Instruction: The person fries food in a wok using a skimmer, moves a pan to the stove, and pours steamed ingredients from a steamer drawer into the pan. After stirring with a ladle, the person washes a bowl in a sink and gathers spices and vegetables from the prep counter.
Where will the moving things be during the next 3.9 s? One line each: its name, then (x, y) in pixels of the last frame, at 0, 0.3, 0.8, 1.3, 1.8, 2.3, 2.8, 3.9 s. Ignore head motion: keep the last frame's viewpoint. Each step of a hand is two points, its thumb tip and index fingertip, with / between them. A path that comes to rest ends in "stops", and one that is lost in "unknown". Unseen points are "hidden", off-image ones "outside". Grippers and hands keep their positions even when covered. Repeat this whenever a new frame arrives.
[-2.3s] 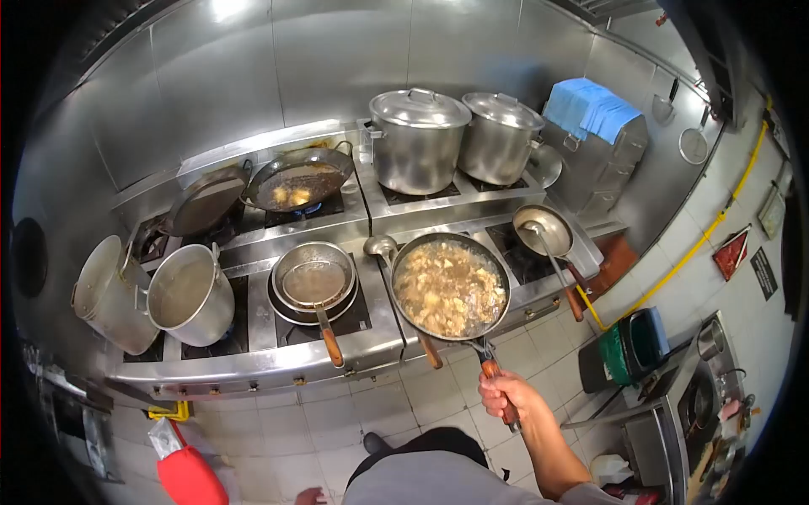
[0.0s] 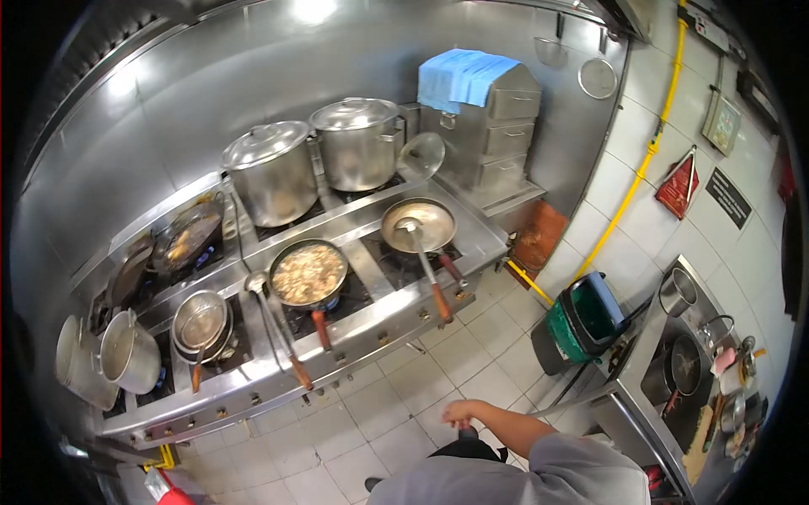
slatted steel steamer drawer: (508, 138) (508, 138) (508, 138) (508, 138) (517, 140) (535, 151) (546, 165) (536, 166)

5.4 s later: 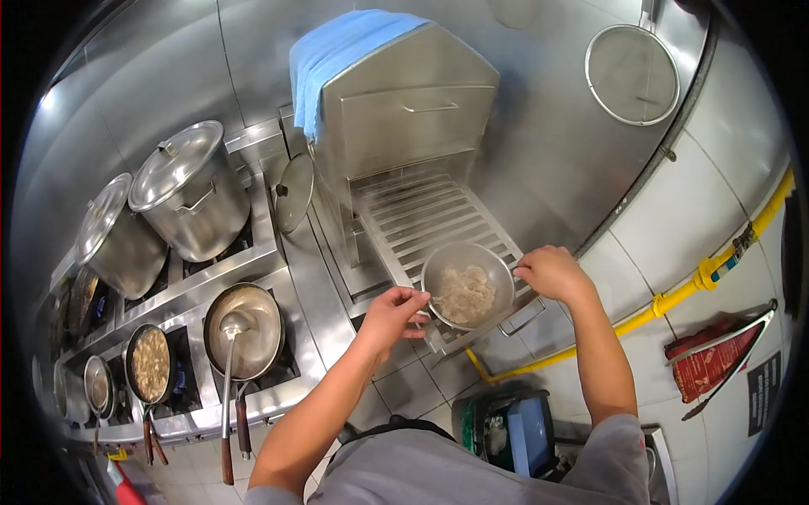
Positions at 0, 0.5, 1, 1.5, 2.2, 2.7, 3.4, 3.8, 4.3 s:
small steel bowl: (468, 285) (407, 292) (284, 357) (175, 399) (115, 361) (101, 360) (202, 465) outside hidden
steamed meat pieces: (464, 293) (409, 295) (287, 356) (178, 401) (131, 381) hidden hidden hidden hidden
left hand: (425, 292)/(422, 296) (367, 302)/(359, 302) (267, 372)/(262, 376) (165, 412)/(164, 418) (107, 365)/(106, 363) (96, 375)/(98, 382) (193, 452)/(200, 448) (228, 499)/(237, 497) outside
right hand: (521, 265)/(524, 260) (521, 277)/(513, 262) (366, 444)/(354, 435) (297, 474)/(293, 465) (273, 502)/(273, 493) (206, 482)/(203, 470) (268, 473)/(272, 471) outside outside

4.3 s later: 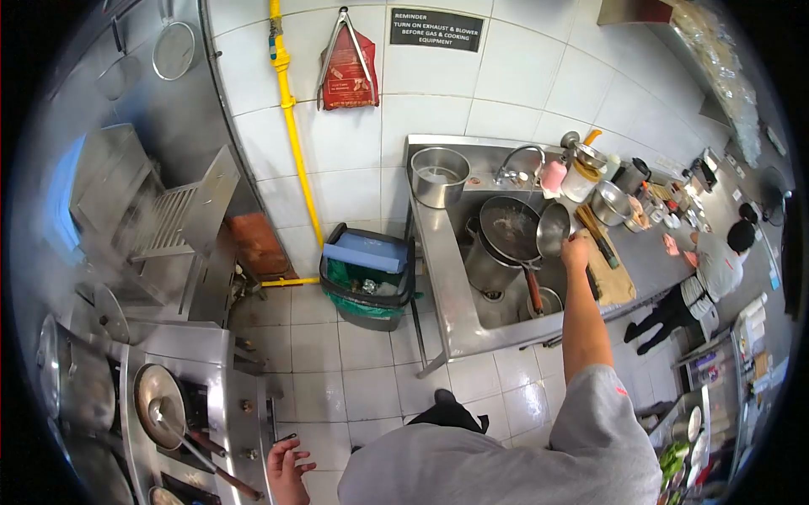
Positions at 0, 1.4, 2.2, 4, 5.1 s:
small steel bowl: (554, 231) (548, 223) (297, 426) (450, 504) outside
left hand: (291, 449)/(293, 443) (445, 351)/(440, 344) (307, 453)/(304, 451) (465, 489)/(470, 485) outside
right hand: (565, 237)/(568, 238) (549, 211)/(525, 211) (284, 390)/(270, 378) (119, 373)/(121, 371) outside

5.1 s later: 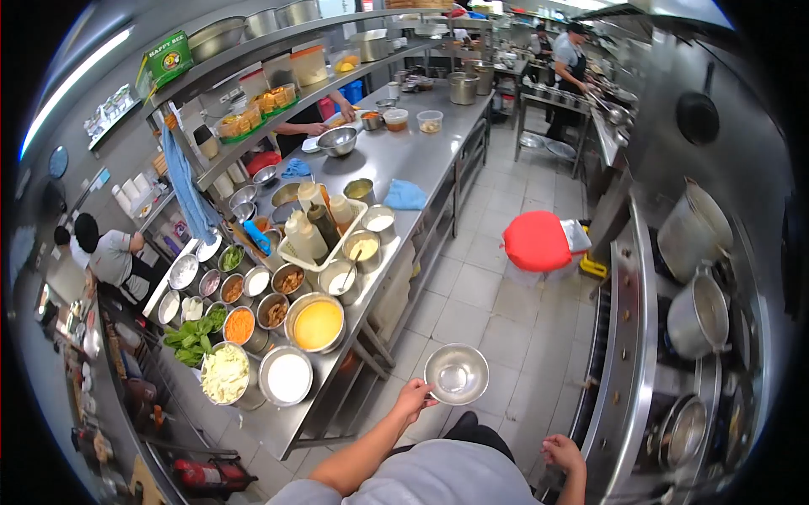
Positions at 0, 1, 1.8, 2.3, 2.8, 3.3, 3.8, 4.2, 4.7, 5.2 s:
small steel bowl: (456, 374) (359, 165) hidden hidden hidden hidden hidden hidden hidden hidden
long steel ladle with wooden handle: hidden hidden (639, 500) (649, 500) outside hidden hidden hidden hidden hidden
left hand: (433, 381)/(426, 385) (396, 167)/(390, 171) (491, 349)/(488, 351) unknown
right hand: (546, 441)/(545, 440) (571, 370)/(568, 375) outside (616, 499)/(618, 501) outside unknown

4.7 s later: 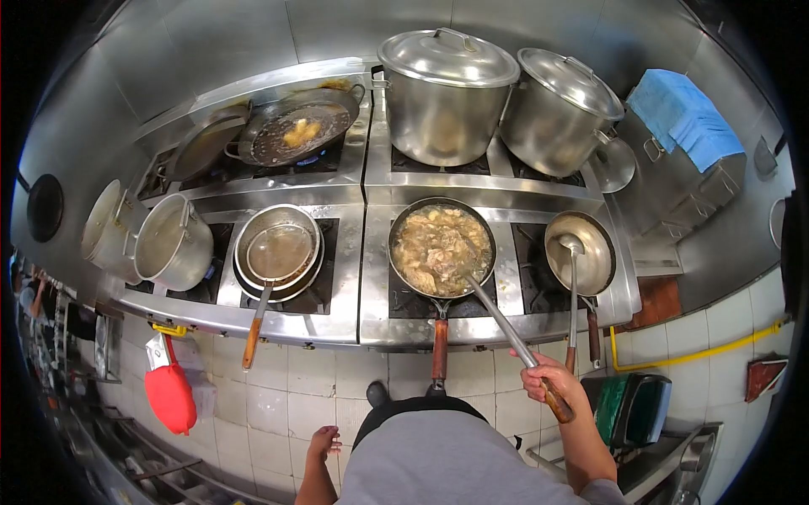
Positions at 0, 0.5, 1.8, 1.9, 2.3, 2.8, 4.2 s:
long steel ladle with wooden handle: (503, 322) (519, 316) (499, 313) (502, 312) (508, 289) (482, 330) (512, 300)
right hand: (533, 369)/(515, 351) (530, 372)/(527, 345) (513, 363)/(502, 341) (514, 360)/(505, 337) (518, 353)/(521, 320) (514, 385)/(510, 349) (528, 365)/(532, 328)

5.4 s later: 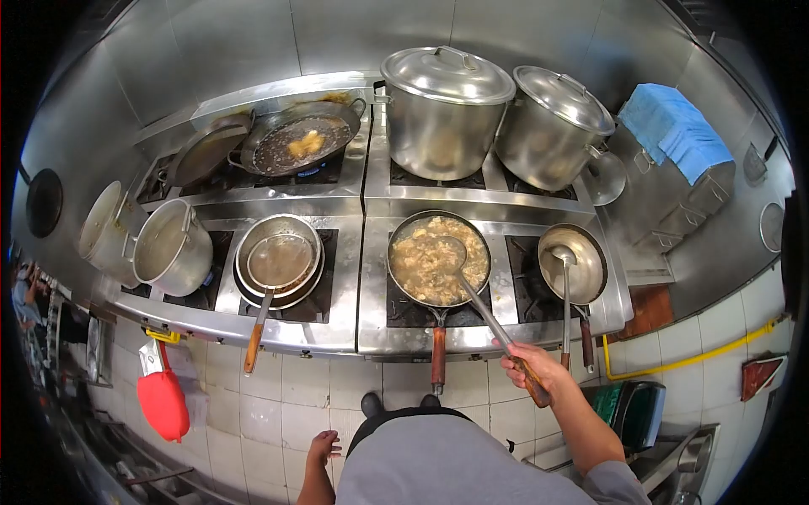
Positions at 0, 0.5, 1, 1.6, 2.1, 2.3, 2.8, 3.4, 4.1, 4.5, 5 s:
black frying pan with red-brown handle: (439, 259) (439, 259) (439, 259) (439, 259) (439, 259) (439, 259) (439, 259) (439, 259) (439, 259) (433, 265) (431, 289)
long steel ladle with wooden handle: (489, 318) (502, 313) (499, 320) (490, 335) (497, 332) (504, 320) (505, 313) (513, 312) (512, 317) (503, 340) (505, 358)
left hand: (336, 429)/(336, 430) (335, 430)/(335, 431) (334, 427)/(335, 428) (332, 424)/(334, 425) (361, 402)/(362, 400) (387, 381)/(387, 376) (410, 361)/(409, 360) (415, 358)/(416, 355) (432, 375)/(445, 373) (435, 352)/(439, 342) (436, 361)/(440, 353)
right hand: (509, 346)/(498, 342) (515, 369)/(511, 343) (509, 364)/(508, 348) (514, 364)/(498, 356) (515, 376)/(505, 356) (517, 375)/(511, 347) (519, 379)/(525, 349) (524, 382)/(527, 354) (519, 380)/(524, 353) (504, 405)/(513, 377) (499, 420)/(513, 393)

